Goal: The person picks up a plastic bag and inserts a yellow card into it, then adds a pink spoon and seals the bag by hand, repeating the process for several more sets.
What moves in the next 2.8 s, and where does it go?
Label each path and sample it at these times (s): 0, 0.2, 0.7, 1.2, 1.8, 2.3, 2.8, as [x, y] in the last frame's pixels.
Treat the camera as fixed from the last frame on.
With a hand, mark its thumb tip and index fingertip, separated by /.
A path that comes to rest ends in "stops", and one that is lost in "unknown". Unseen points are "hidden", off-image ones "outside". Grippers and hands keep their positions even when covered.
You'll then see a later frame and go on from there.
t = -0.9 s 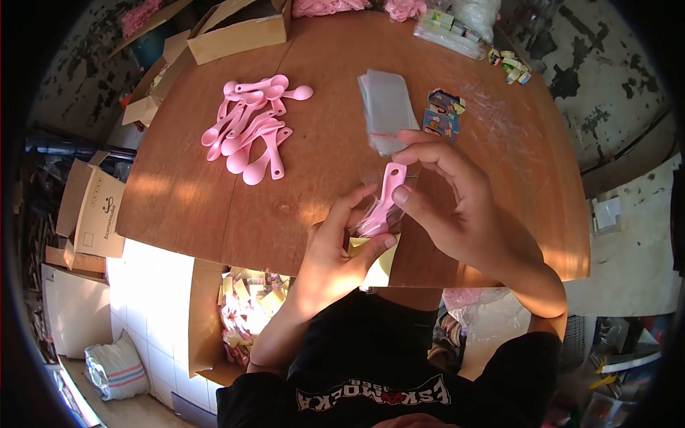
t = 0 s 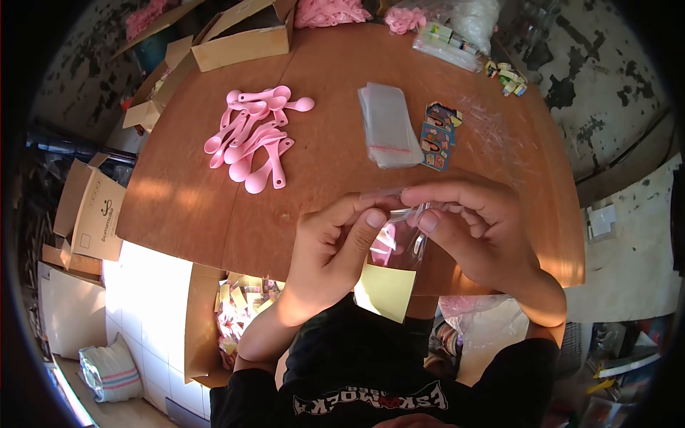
clear plastic bag with yellow card: [394, 260] [390, 274] [409, 282] [387, 249] [420, 190] [383, 208] [384, 219]
pink plastic spoon: [382, 248] [387, 265] [398, 283] [371, 257] [409, 194] [379, 205] [381, 210]
left hand: [385, 219]/[396, 195] [388, 235]/[399, 219] [400, 263]/[414, 245] [362, 233]/[361, 207] [372, 219]/[341, 156] [388, 221]/[373, 176] [357, 195]/[372, 184]
right hand: [429, 219]/[413, 196] [418, 221]/[410, 208] [444, 241]/[444, 240] [497, 140]/[496, 141] [443, 182]/[442, 171] [407, 199]/[398, 177] [407, 200]/[400, 188]

